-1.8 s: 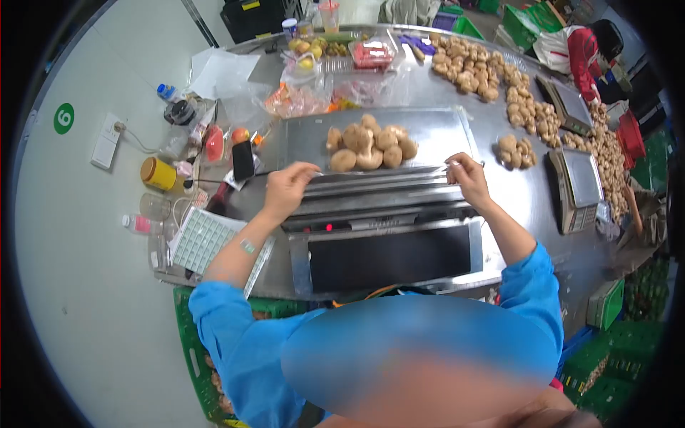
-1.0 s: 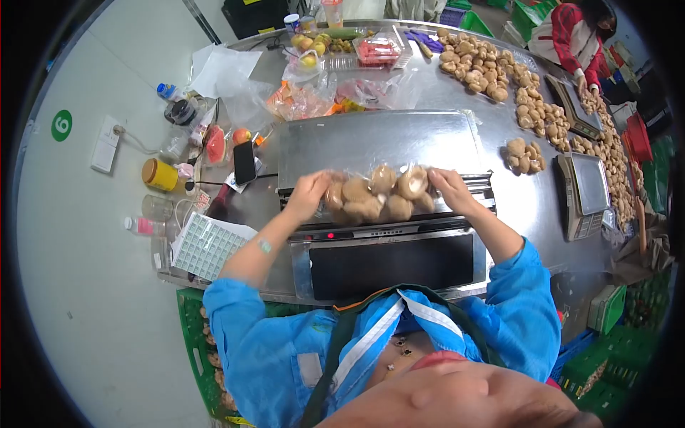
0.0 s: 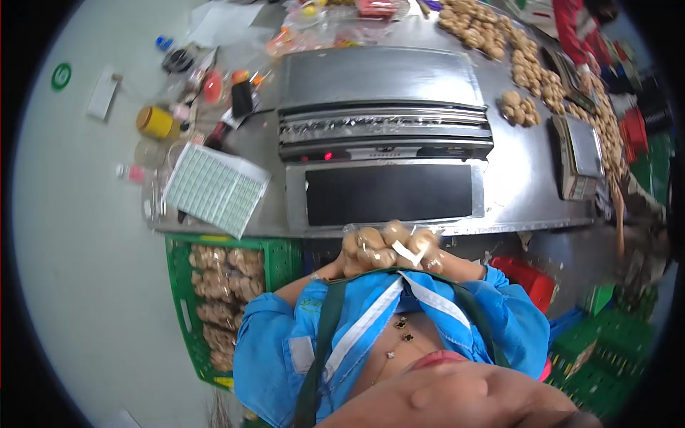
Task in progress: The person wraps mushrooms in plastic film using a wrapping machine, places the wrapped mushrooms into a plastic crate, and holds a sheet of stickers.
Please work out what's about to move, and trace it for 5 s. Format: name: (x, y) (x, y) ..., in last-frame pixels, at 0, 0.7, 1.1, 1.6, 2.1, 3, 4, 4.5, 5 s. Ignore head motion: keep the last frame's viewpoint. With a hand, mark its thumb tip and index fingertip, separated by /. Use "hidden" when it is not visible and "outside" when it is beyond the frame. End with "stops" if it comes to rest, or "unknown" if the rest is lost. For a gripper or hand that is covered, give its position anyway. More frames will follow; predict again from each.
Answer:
pack of brown mushrooms: (392, 249) (277, 342) (256, 380) stops
sheet of green and white stickers: (215, 188) (215, 188) (215, 188) (215, 188) (215, 188) (215, 188) (196, 282) (206, 315) (203, 320)
clear plastic wrapping film: (392, 247) (278, 331) (257, 376) hidden hidden hidden hidden hidden hidden
left hand: (379, 240)/(390, 237) (287, 332)/(260, 333) (241, 383)/(242, 386) (228, 359)/(217, 358) (224, 328)/(213, 326) (239, 347)/(234, 345) (178, 334)/(176, 327) (217, 368)/(209, 364) (211, 389)/(198, 400)
right hand: (387, 240)/(374, 242) (301, 342)/(272, 303) (262, 361)/(254, 353) (266, 379)/(265, 376) (245, 376)/(240, 375) (205, 261)/(204, 263) (154, 339)/(145, 343) (174, 317)/(166, 302) (184, 346)/(176, 342)

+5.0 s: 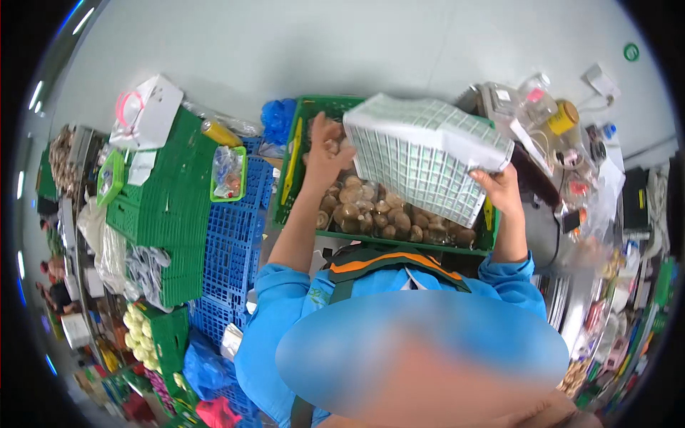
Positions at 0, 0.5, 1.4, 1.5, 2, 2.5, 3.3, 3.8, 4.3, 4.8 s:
sheet of green and white stickers: (423, 155) (383, 204) (327, 188) (325, 191) (332, 183) (355, 182) (346, 213) (328, 216) (311, 228) (302, 224)
left hand: (351, 151)/(321, 115) (380, 221)/(406, 164) (260, 232)/(253, 208) (264, 234)/(254, 210) (281, 228)/(269, 209) (295, 214)/(283, 193) (266, 193)/(266, 197) (268, 191)/(265, 191) (247, 212)/(249, 215) (236, 214)/(240, 217)
right hand: (470, 173)/(472, 158) (409, 194)/(406, 184) (382, 151)/(385, 115) (381, 153)/(379, 118) (401, 167)/(389, 143) (420, 171)/(414, 148) (422, 176)/(418, 179) (381, 194)/(377, 176) (358, 195)/(357, 182) (385, 178)/(385, 175)

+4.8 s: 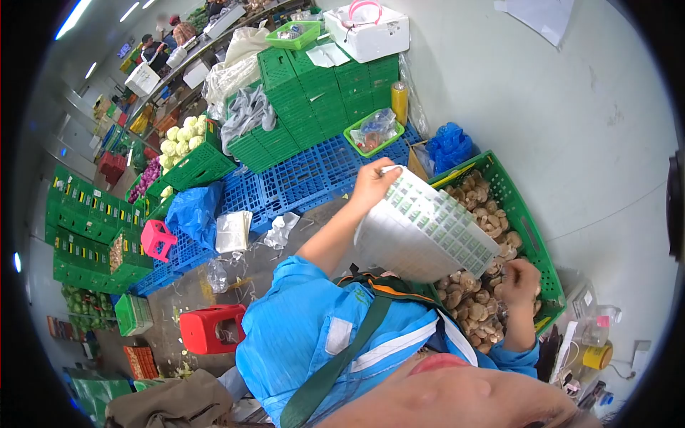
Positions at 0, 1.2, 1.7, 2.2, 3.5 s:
sheet of green and white stickers: (426, 228) (429, 229) (434, 234) (434, 244) (382, 230)
left hand: (399, 170)/(398, 174) (401, 180)/(396, 180) (403, 183)/(399, 184) (392, 186)/(388, 184) (317, 187)/(310, 186)
right hand: (503, 263)/(506, 262) (522, 280)/(522, 280) (521, 281)/(521, 280) (530, 299)/(532, 299) (502, 247)/(508, 244)

